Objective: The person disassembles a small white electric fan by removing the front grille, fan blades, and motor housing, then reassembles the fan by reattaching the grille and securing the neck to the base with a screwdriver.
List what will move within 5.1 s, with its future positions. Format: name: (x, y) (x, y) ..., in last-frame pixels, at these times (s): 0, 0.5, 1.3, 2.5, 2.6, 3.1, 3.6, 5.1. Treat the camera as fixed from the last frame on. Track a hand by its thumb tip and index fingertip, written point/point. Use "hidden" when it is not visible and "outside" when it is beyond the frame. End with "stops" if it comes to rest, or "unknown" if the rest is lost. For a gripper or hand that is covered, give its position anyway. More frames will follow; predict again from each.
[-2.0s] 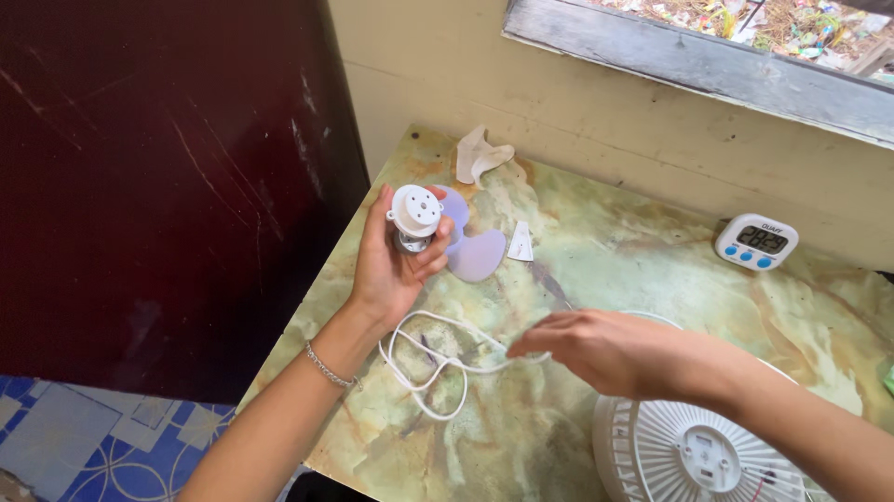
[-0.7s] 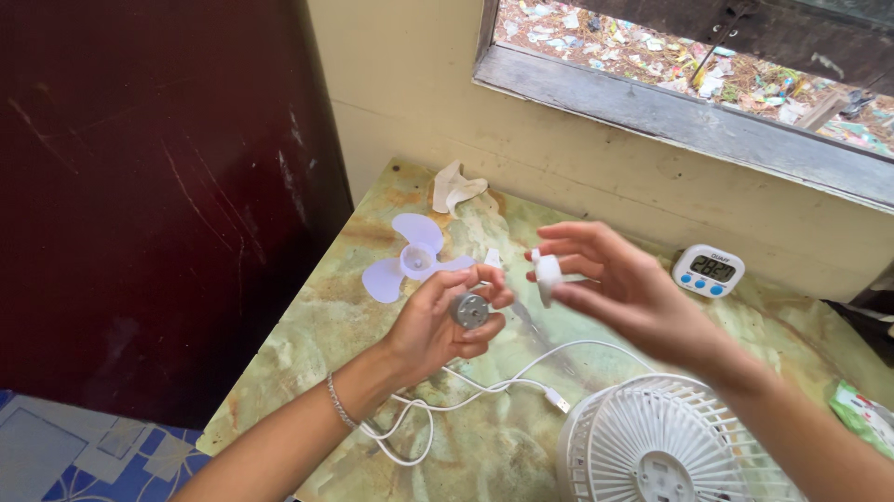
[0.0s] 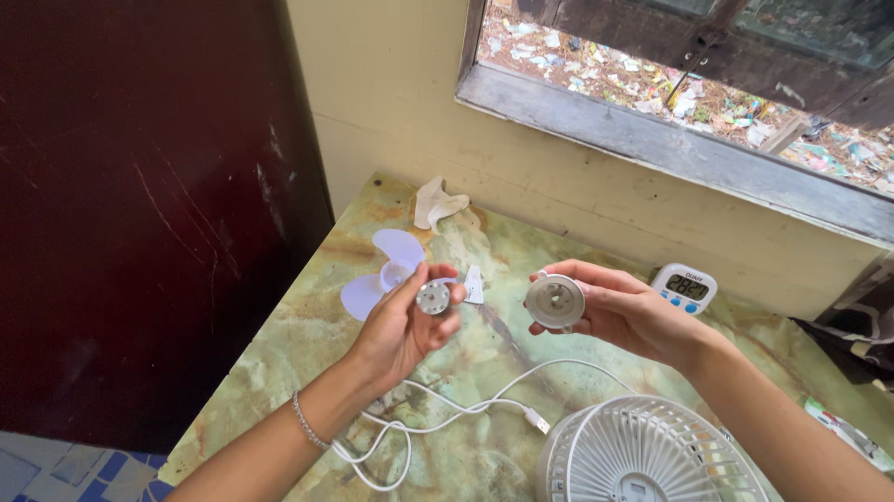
small silver motor: (433, 297) (423, 288) (504, 269) (508, 278) stops
round white motor cover: (555, 300) (542, 291) (538, 306) (529, 308) stops
white desk fan: (643, 471) (643, 471) (643, 471) (643, 471) (643, 471) (643, 471) (643, 471) outside
left hand: (420, 264)/(451, 277) (425, 300)/(441, 279) (504, 290)/(520, 264) (474, 282)/(487, 246) (477, 313)/(477, 266) (484, 352)/(483, 299) (558, 413)/(565, 334) (606, 452)/(642, 412)
right hand: (582, 285)/(539, 280) (556, 282)/(534, 282) (538, 297)/(538, 291) (604, 315)/(598, 278) (637, 323)/(630, 285) (748, 431)/(744, 383) outside/(753, 493) outside

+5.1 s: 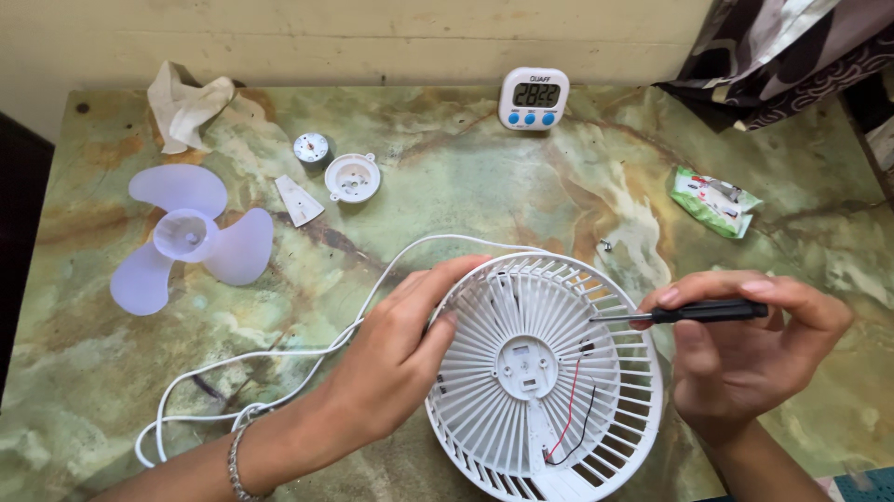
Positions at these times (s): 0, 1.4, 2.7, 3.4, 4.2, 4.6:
white desk fan: (536, 374) (517, 370) (531, 344) (525, 330) (493, 263) (484, 256)
black-handled screwdriver: (691, 312) (731, 286) hidden (640, 354) (623, 358) (632, 349)
left hand: (448, 318)/(478, 258) (431, 438)/(445, 409) (487, 454)/(439, 407) (503, 438)/(433, 388) (354, 243)/(352, 234) (346, 263)/(329, 238)
right hand: (683, 315)/(757, 298) (727, 296)/(769, 259) (579, 339)/(581, 292) (586, 356)/(577, 302) (580, 389)/(564, 290) (581, 384)/(577, 276)

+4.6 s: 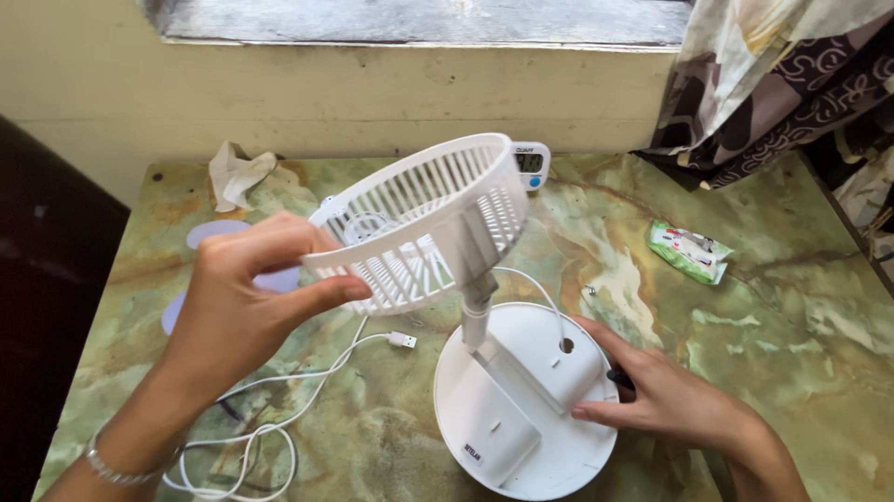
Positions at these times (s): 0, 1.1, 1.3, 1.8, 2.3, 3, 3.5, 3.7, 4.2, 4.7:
white desk fan: (468, 286) (505, 295) (540, 302) (568, 314) (577, 306) (576, 304) (575, 293) (566, 301) (492, 320) (473, 339)
black-handled screwdriver: (619, 378) (654, 275) (669, 292) (714, 341) (767, 399) (649, 421) (680, 401) (692, 389) (662, 372) (588, 386)
left hand: (355, 292)/(343, 273) (528, 365)/(512, 308) (533, 375)/(540, 323) (529, 363)/(535, 321) (536, 348)/(537, 326) (534, 350)/(529, 359) (535, 349)/(532, 328) (546, 364)/(527, 335) (559, 400)/(544, 357) (543, 439)/(539, 390)
right hand: (572, 412)/(567, 311) (601, 292)/(635, 222) (605, 298)/(645, 191) (669, 335)/(726, 295) (672, 373)/(804, 369) (626, 461)/(652, 462) (703, 423)/(725, 423) (728, 421)/(733, 399) (635, 369)/(641, 344) (540, 399)/(548, 359)

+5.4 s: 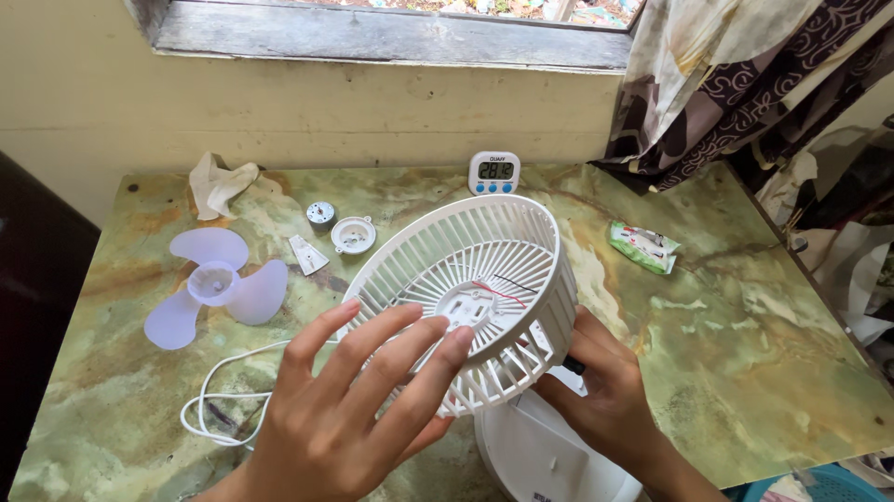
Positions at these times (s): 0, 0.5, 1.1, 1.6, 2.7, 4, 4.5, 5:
white desk fan: (478, 328) (488, 298) (497, 286) (498, 288) (560, 282) (540, 273) (521, 261) (521, 258)
black-handled screwdriver: (573, 365) hidden hidden hidden hidden hidden hidden (540, 373)
left hand: (449, 399)/(452, 332) (464, 399)/(537, 387) (498, 398)/(557, 369) (489, 411)/(501, 362) (459, 370)/(451, 336) (456, 359)/(460, 330) (448, 348)/(450, 326) (451, 350)/(451, 331)
right hand: (524, 380)/(524, 339) (540, 374)/(538, 336) (559, 358)/(551, 321) (542, 358)/(559, 312) (644, 348)/(650, 318) (612, 355)/(615, 336) (673, 446)/(647, 412) (531, 380)/(570, 369)

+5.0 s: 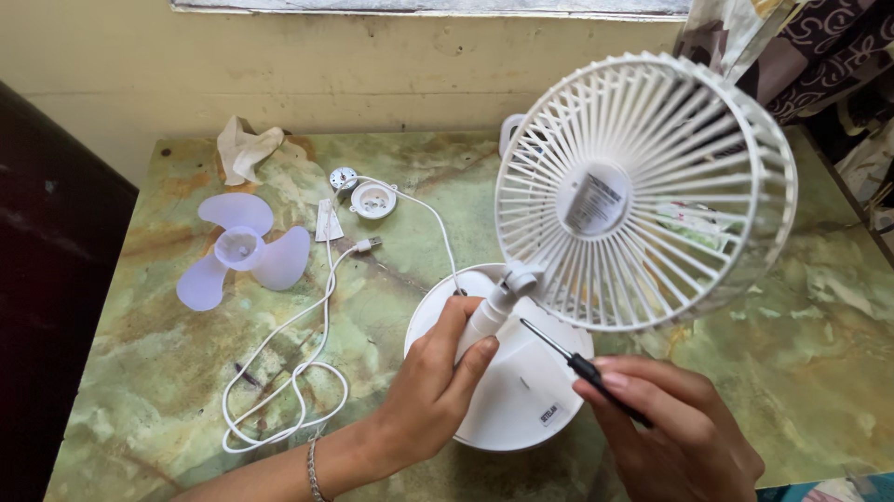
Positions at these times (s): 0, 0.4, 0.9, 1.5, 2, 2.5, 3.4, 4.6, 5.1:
white desk fan: (570, 240) (553, 233) (553, 229) (560, 236) (563, 234) (556, 231) (550, 228) (561, 235) (568, 237)
black-handled screwdriver: (587, 371) (565, 366) (553, 334) (587, 338) (598, 323) (591, 311) (588, 301) (602, 303) (607, 307)
left hand: (488, 338)/(489, 317) (478, 333)/(483, 317) (480, 334)/(485, 315) (492, 342)/(493, 314) (496, 334)/(499, 305) (498, 331)/(495, 299) (501, 329)/(494, 290) (517, 340)/(511, 289) (519, 346)/(514, 296)
right hand: (576, 377)/(622, 370) (569, 403)/(581, 385) (560, 366)/(581, 348) (598, 373)/(612, 331) (615, 356)/(614, 325) (608, 338)/(616, 295) (601, 331)/(597, 299) (623, 328)/(621, 289) (619, 330)/(618, 324)

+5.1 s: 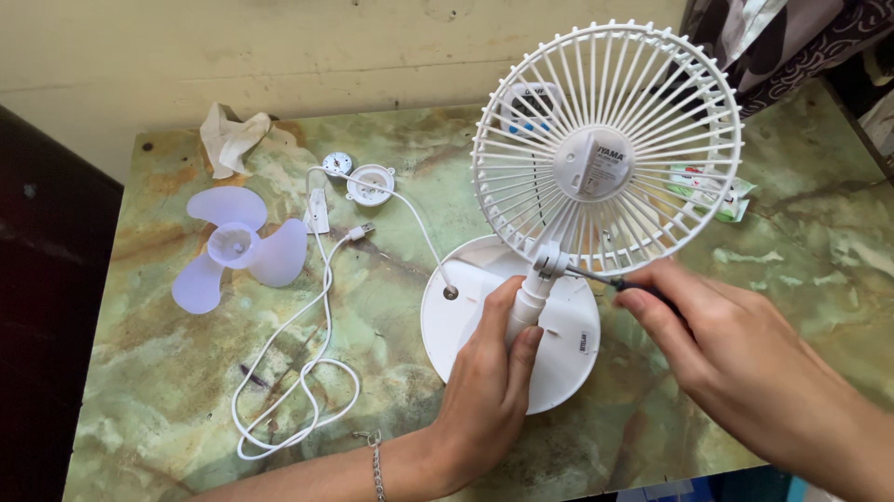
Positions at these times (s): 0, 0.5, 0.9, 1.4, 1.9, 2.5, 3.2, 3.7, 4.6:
white desk fan: (576, 213) (574, 216) (570, 215) (570, 222) (554, 219) (551, 217) (549, 225) (548, 231) (543, 241)
black-handled screwdriver: (620, 284) (627, 289) (627, 283) (613, 298) (604, 286) (609, 291) (621, 306) (592, 365) (578, 345)
left hand: (531, 330)/(523, 279) (534, 337)/(519, 277) (537, 337)/(522, 280) (529, 332)/(529, 292) (524, 329)/(523, 293) (525, 330)/(517, 289) (514, 329)/(522, 317) (497, 319)/(512, 336) (501, 325)/(506, 349)
right hand: (635, 308)/(632, 301) (642, 313)/(643, 292) (635, 300)/(644, 277) (626, 315)/(614, 325) (636, 290)/(621, 268) (627, 321)/(630, 296) (638, 331)/(636, 287) (606, 388)/(568, 366) (612, 359)/(595, 389)

